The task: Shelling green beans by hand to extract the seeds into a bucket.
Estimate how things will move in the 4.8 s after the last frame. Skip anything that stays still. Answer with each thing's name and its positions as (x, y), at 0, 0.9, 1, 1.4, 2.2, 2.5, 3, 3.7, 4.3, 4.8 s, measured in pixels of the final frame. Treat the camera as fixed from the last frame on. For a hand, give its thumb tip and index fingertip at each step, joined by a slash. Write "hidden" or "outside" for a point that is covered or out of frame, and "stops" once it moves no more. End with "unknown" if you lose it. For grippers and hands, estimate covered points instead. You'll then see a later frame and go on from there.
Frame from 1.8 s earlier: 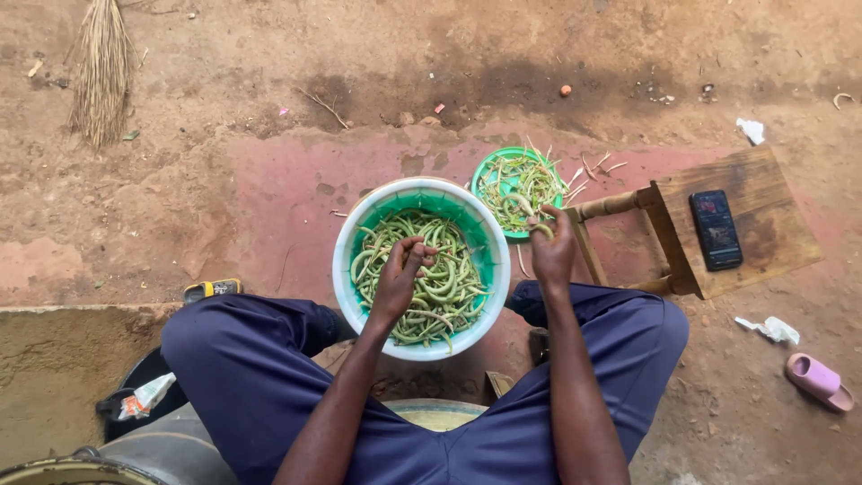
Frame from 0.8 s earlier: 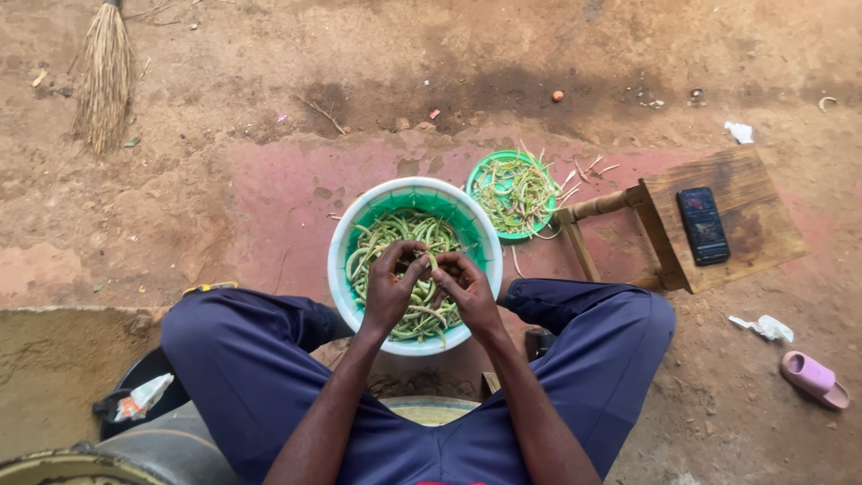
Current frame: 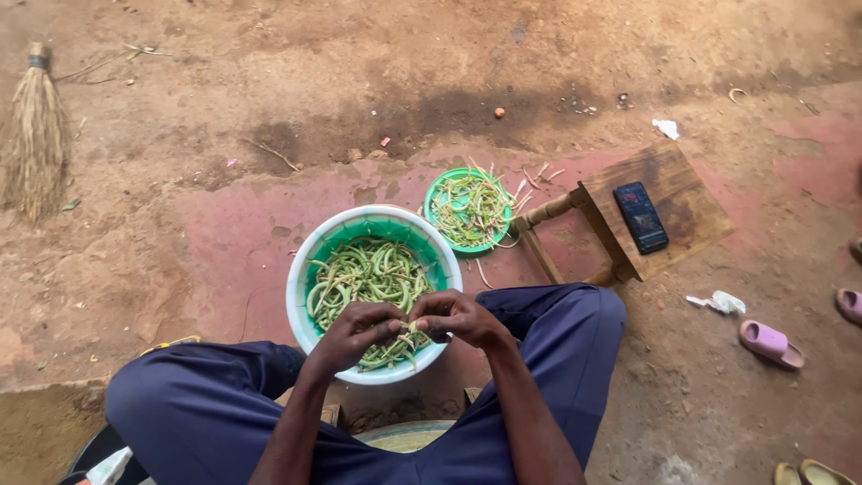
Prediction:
pale green bean pod: (409, 327) (438, 276) (415, 276) (371, 299) (393, 308) (393, 307) (393, 307) (381, 305) (383, 308) (385, 312)
left hand: (401, 318)/(409, 331) (426, 279)/(425, 265) (415, 307)/(413, 287) (377, 303)/(374, 305) (394, 316)/(395, 310) (394, 317)/(396, 310) (388, 303)/(397, 315) (379, 299)/(377, 300) (389, 307)/(392, 306) (387, 312)/(387, 311)
right hand: (414, 321)/(412, 325) (442, 285)/(442, 269) (412, 283)/(414, 265) (371, 303)/(364, 292) (397, 302)/(394, 300) (399, 303)/(396, 302) (398, 304)/(396, 303) (386, 308)/(382, 300) (389, 305)/(383, 300) (385, 313)/(390, 310)

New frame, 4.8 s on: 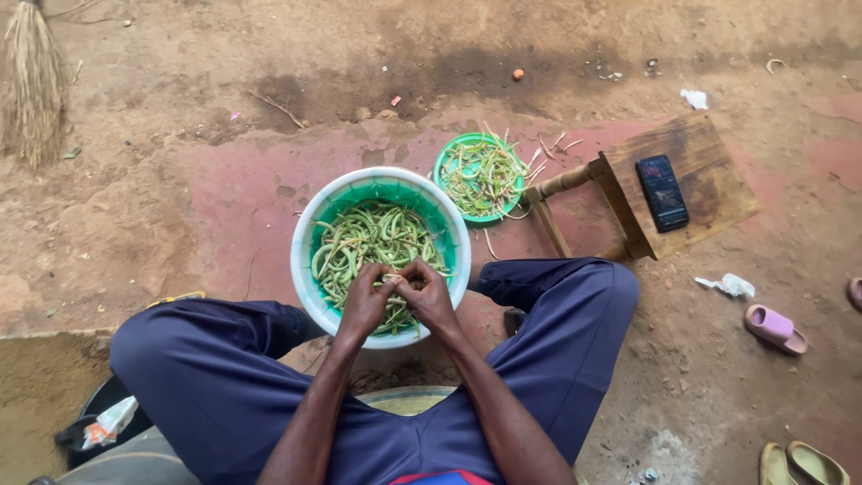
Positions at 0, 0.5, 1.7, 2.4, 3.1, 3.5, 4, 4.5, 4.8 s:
long curved green bean pod: hidden hidden hidden hidden hidden hidden (359, 236) (367, 246) (329, 224)
left hand: (395, 277)/(395, 277) (391, 271)/(389, 268) (383, 257)/(383, 247) (370, 265)/(362, 252) (398, 226)/(396, 223) (398, 235)/(385, 233) (372, 231)/(369, 221) (387, 250)/(388, 238) (344, 230)/(344, 222)
right hand: (393, 278)/(398, 276) (397, 273)/(397, 271) (390, 274)/(387, 272) (428, 241)/(428, 233) (367, 308)/(372, 295) (362, 321)/(365, 314) (395, 261)/(395, 250) (396, 264)/(392, 258) (395, 266)/(396, 259)

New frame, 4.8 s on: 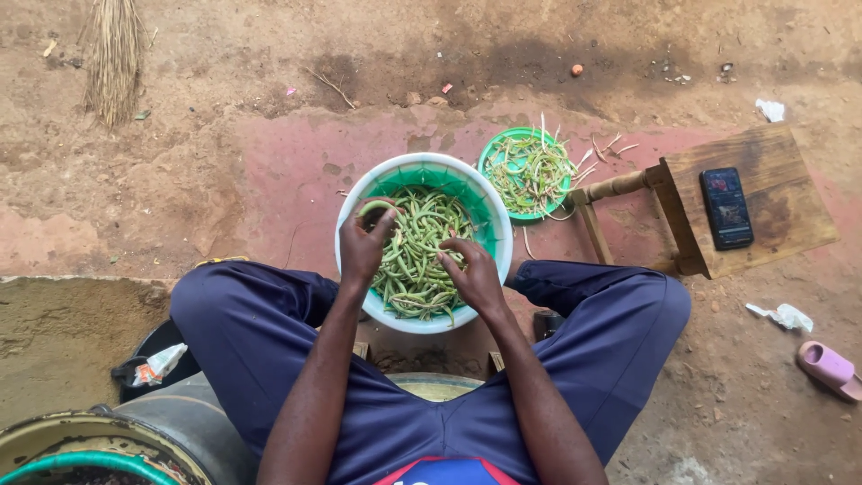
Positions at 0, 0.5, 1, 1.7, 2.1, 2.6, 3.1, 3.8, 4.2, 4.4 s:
long curved green bean pod: (379, 205) (418, 237) (431, 243) (439, 250) (437, 250) (441, 251) (429, 255) (432, 250) (437, 241) (436, 239)
left hand: (392, 212)/(393, 204) (434, 243)/(435, 234) (436, 244)/(437, 233) (442, 251)/(444, 241) (439, 256)/(447, 243) (433, 239)/(443, 246) (427, 239)/(436, 252) (428, 239)/(440, 245) (438, 240)/(441, 238) (440, 236)/(444, 237)
right hand: (437, 254)/(438, 247) (435, 259)/(433, 243) (432, 258)/(424, 257) (435, 266)/(435, 277) (444, 260)/(437, 267) (446, 257)/(437, 263) (436, 261)/(428, 266) (435, 257)/(425, 267) (448, 248)/(439, 242) (445, 242)/(440, 239)

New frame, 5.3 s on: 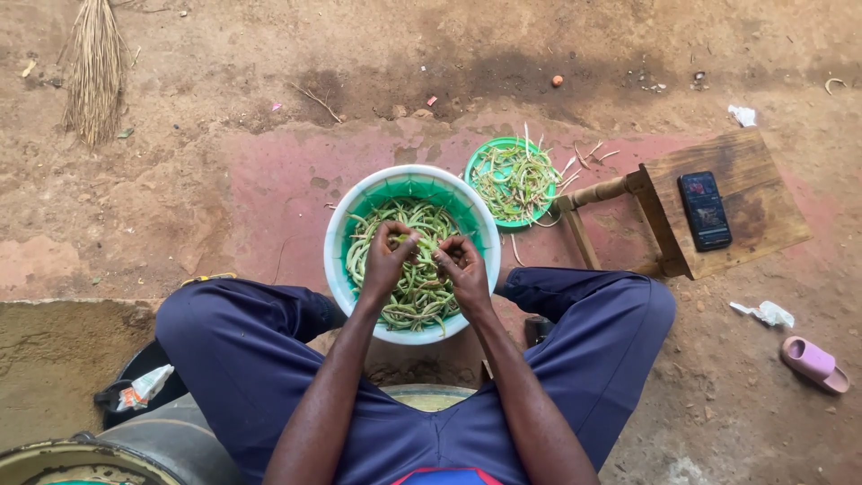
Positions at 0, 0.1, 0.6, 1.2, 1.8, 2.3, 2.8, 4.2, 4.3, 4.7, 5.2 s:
long curved green bean pod: (422, 241) (421, 245) (427, 247) (428, 247) (423, 249) (426, 254) (425, 253) (426, 262) stops
left hand: (414, 235)/(406, 232) (430, 246)/(427, 232) (429, 244)/(434, 250) (433, 245)/(432, 244) (430, 254)/(433, 248) (430, 254)/(437, 247) (442, 259)/(440, 246) (438, 257)/(441, 261) (438, 257)/(441, 264) (439, 259)/(442, 266) (442, 264)/(435, 258)

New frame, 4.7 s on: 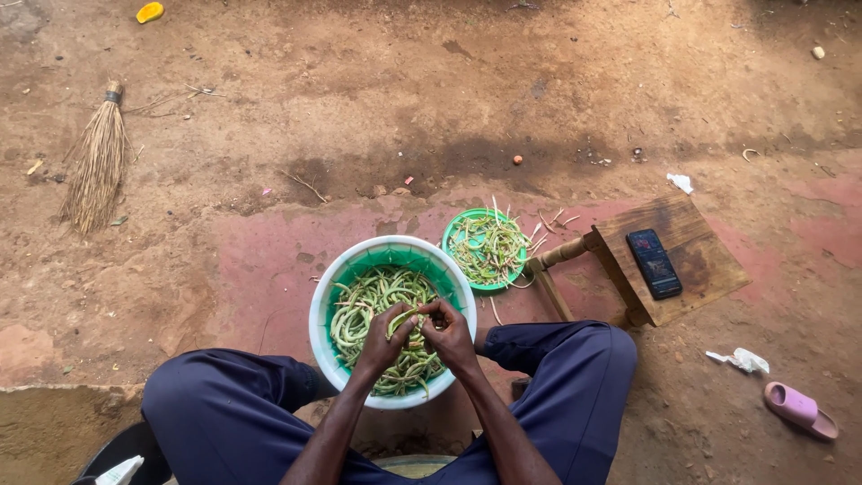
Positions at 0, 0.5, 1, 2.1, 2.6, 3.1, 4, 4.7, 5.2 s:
long curved green bean pod: (404, 317) (409, 317) (408, 321) (408, 327) (426, 320) hidden hidden hidden hidden
left hand: (417, 314)/(420, 322) (421, 321)/(415, 317) (414, 318)/(416, 320) (418, 340)/(419, 339) (406, 347)/(399, 308) (393, 295)/(391, 279) (346, 299)/(352, 291) (368, 322)/(367, 315) (370, 316)/(369, 310)
right hand: (425, 320)/(420, 311) (423, 314)/(422, 313) (420, 321)/(419, 315) (406, 315)/(404, 301) (419, 324)/(417, 312) (477, 270)/(483, 260) (405, 311)/(404, 292) (503, 323)/(499, 302) (444, 312)/(441, 296)

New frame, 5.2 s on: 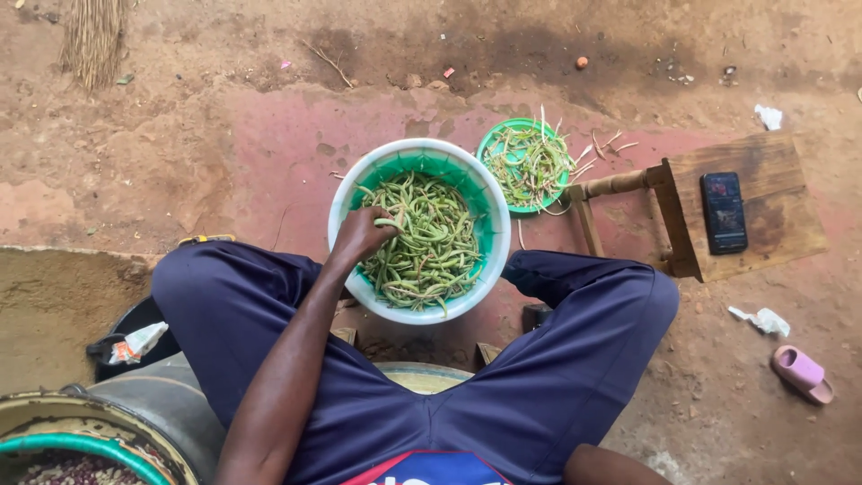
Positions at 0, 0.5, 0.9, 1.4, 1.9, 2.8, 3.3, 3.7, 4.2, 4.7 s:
curved green bean pod: (387, 222) (417, 235) hidden hidden hidden hidden hidden hidden hidden hidden
left hand: (396, 232)/(395, 225) (432, 244)/(428, 243) (408, 229)/(402, 208) (446, 231)/(444, 230) (456, 236)/(451, 238) (455, 237)/(449, 239) (456, 243)/(455, 237) (450, 235)/(452, 233) (448, 241)/(444, 244) (442, 238)/(442, 242)
right hand: (489, 252)/(489, 232) (422, 259)/(419, 254) (440, 250)/(441, 251) (448, 245)/(437, 242) (452, 249)/(443, 255) (452, 248)/(445, 257) (458, 245)/(453, 251) (458, 245)/(450, 253) (465, 234)/(453, 217) (447, 242)/(444, 224)

